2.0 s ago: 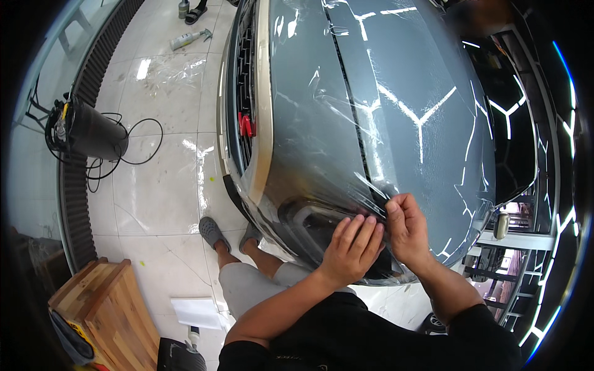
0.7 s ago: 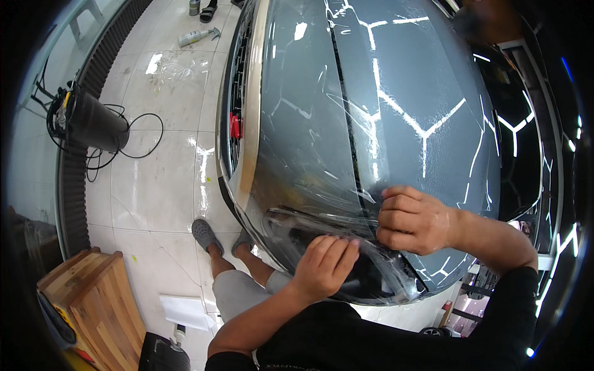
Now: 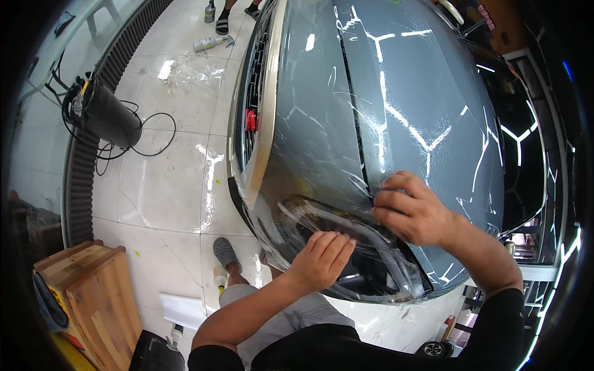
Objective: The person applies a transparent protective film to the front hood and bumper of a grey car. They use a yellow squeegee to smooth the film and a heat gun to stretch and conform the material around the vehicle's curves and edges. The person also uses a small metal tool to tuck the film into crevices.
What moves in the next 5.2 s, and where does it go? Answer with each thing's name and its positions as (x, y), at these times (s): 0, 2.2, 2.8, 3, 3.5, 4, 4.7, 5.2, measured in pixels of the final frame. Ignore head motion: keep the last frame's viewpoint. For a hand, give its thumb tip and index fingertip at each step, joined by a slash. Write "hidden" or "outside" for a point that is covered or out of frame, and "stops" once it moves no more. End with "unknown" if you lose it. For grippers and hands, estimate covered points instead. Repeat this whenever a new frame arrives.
transparent protective film: (325, 185) (323, 185) (320, 174) (320, 177) (314, 179) (315, 176) (320, 180) (324, 173)
left hand: (341, 256)/(349, 245) (378, 243)/(375, 224) (373, 246)/(378, 243) (377, 248)/(380, 245) (374, 245)/(379, 234) (374, 247)/(377, 232) (385, 248)/(388, 240) (368, 247)/(369, 231)
right hand: (392, 223)/(382, 212) (390, 210)/(382, 202) (380, 168)/(359, 163) (350, 147)/(331, 146) (389, 192)/(377, 175) (396, 209)/(386, 205) (404, 220)/(395, 216) (389, 196)/(378, 189)

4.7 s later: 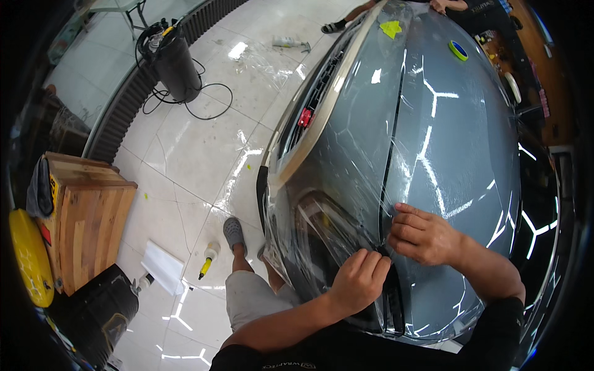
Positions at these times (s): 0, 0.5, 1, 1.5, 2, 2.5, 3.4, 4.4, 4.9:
transparent protective film: (343, 185) (349, 179) (343, 182) (341, 184) (340, 185) (344, 189) (340, 192) (334, 199) (335, 197)
yellow squeegee: hidden hidden hidden hidden hidden hidden hidden (199, 266) (176, 281)
left hand: (377, 269)/(383, 261) (363, 259)/(369, 243) (374, 266)/(374, 267) (374, 269)/(380, 259) (377, 275)/(384, 257) (380, 276)/(382, 257) (375, 287)/(383, 259) (195, 287)/(196, 284) (141, 286)/(145, 277)
right hand: (404, 247)/(397, 239) (398, 218)/(390, 207) (402, 226)/(399, 218) (404, 222)/(401, 216) (410, 228)/(401, 214) (404, 240)/(399, 219) (392, 267)/(390, 240) (402, 268)/(396, 242) (396, 271)/(390, 242)

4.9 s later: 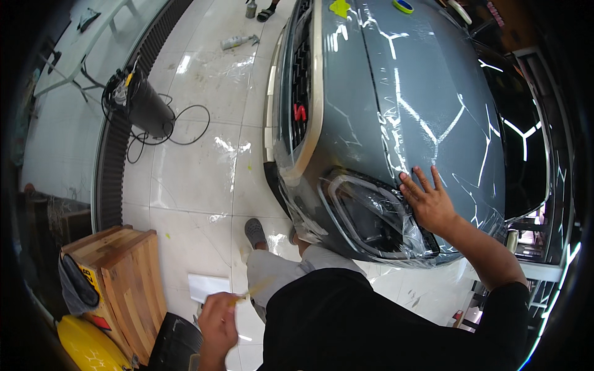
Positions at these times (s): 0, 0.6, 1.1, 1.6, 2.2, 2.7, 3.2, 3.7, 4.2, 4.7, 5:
transparent protective film: (348, 167) (341, 168) (338, 158) (340, 144) (351, 160) (348, 159) (345, 156) (348, 168) (346, 155) (353, 155) (348, 147)
yellow squeegee: (249, 292) (328, 340) (330, 289) (332, 249) (339, 5) (318, 105) (338, 100) (344, 147) (345, 99) (327, 87) (364, 168)
left hand: (234, 309)/(235, 300) (357, 279)/(359, 253) (400, 215)/(396, 196) (402, 225)/(395, 201) (405, 230)/(400, 205) (401, 229)/(398, 205) (403, 225)/(398, 202) (406, 225)/(398, 203) (410, 222)/(401, 200) stops
right hand: (415, 206)/(403, 186) (411, 205)/(399, 188) (410, 206)/(399, 189) (443, 198)/(432, 165) (349, 12)/(348, 9) (336, 93)/(326, 89) (357, 96)/(345, 89) (360, 133)/(349, 127) (370, 99)/(356, 92) (352, 88)/(341, 82) (378, 166)/(365, 162)

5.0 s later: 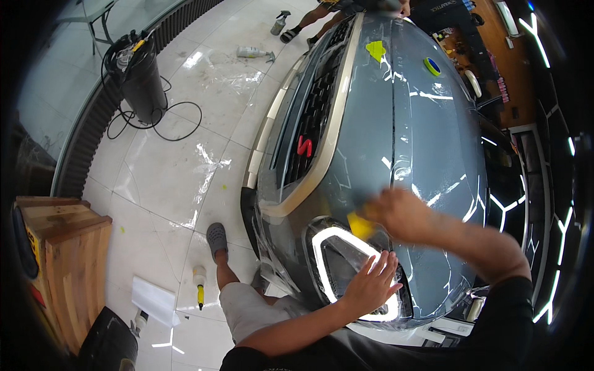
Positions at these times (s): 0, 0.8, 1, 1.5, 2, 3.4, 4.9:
transparent protective film: (343, 195) (336, 196) (337, 204) (332, 194) (332, 194) (332, 194) (339, 280)
yellow squeegee: (362, 224) (394, 273) (380, 222) (398, 196) (363, 105) (237, 287) outside
left hand: (399, 285)/(394, 262) (400, 294)/(396, 270) (392, 323)/(397, 302) (178, 272)/(169, 259) (225, 117)/(226, 107) (295, 167)/(293, 168) (364, 259)/(380, 263)
right hand: (379, 225)/(365, 218) (397, 248)/(384, 248) (383, 210)/(377, 204) (385, 221)/(377, 208) (364, 137)/(363, 136) (220, 272)/(229, 275) (266, 356)/(271, 351)

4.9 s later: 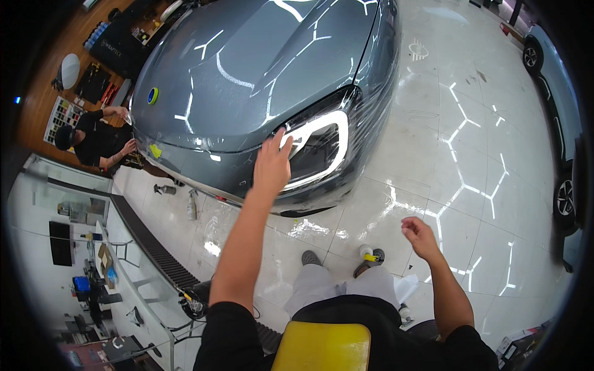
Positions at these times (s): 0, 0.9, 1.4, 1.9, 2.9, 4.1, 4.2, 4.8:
transparent protective film: (302, 181) (312, 157) (287, 191) (306, 166) (299, 168) (316, 156) (314, 158) (306, 156)
left hand: (284, 159)/(288, 142) (287, 158)/(283, 147) (333, 229)/(331, 227) (334, 198)/(336, 199) (331, 200)/(335, 201) (345, 202)/(342, 201) (344, 203)/(341, 202) (324, 233)/(321, 230)
right hand: (403, 234)/(402, 227) (404, 208)/(403, 203) (336, 135)/(320, 119) (336, 87)/(334, 83) (330, 114)/(323, 117) (368, 183)/(367, 182) (369, 184)/(367, 182) (355, 193)/(347, 188)

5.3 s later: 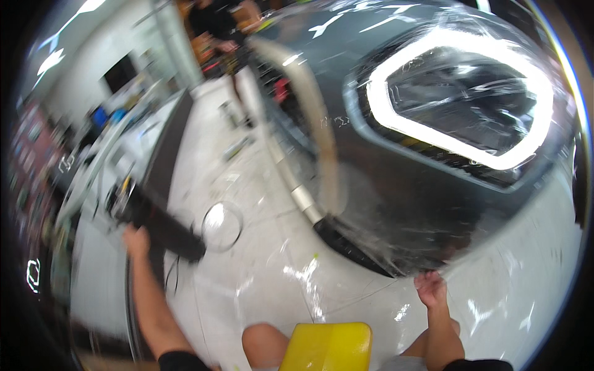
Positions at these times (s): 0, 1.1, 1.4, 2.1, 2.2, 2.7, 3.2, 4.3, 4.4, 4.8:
transparent protective film: (418, 190) (413, 170) (413, 170) (430, 202) (428, 196) (429, 196) (436, 201) (444, 209) stops
black and yellow spray wand with hose: (124, 187) (365, 289) (441, 346) (423, 313) (424, 310) (429, 306) (433, 292) (434, 289) (432, 288) (431, 285)
left hand: (140, 228)/(133, 225) (333, 310)/(339, 290) (392, 304)/(399, 295) (399, 275)/(405, 271) (410, 273)/(411, 267) (395, 269)/(400, 261) (410, 265)/(415, 249) (418, 268)/(418, 265) stops
right hand: (434, 274)/(435, 274) (337, 291)/(376, 265) (437, 338)/(452, 313) (406, 313)/(412, 305) (407, 310)/(410, 301) (409, 309)/(426, 292) (419, 293)/(433, 278) (421, 288)/(435, 271) (421, 286)/(434, 269) (418, 285)/(431, 268)

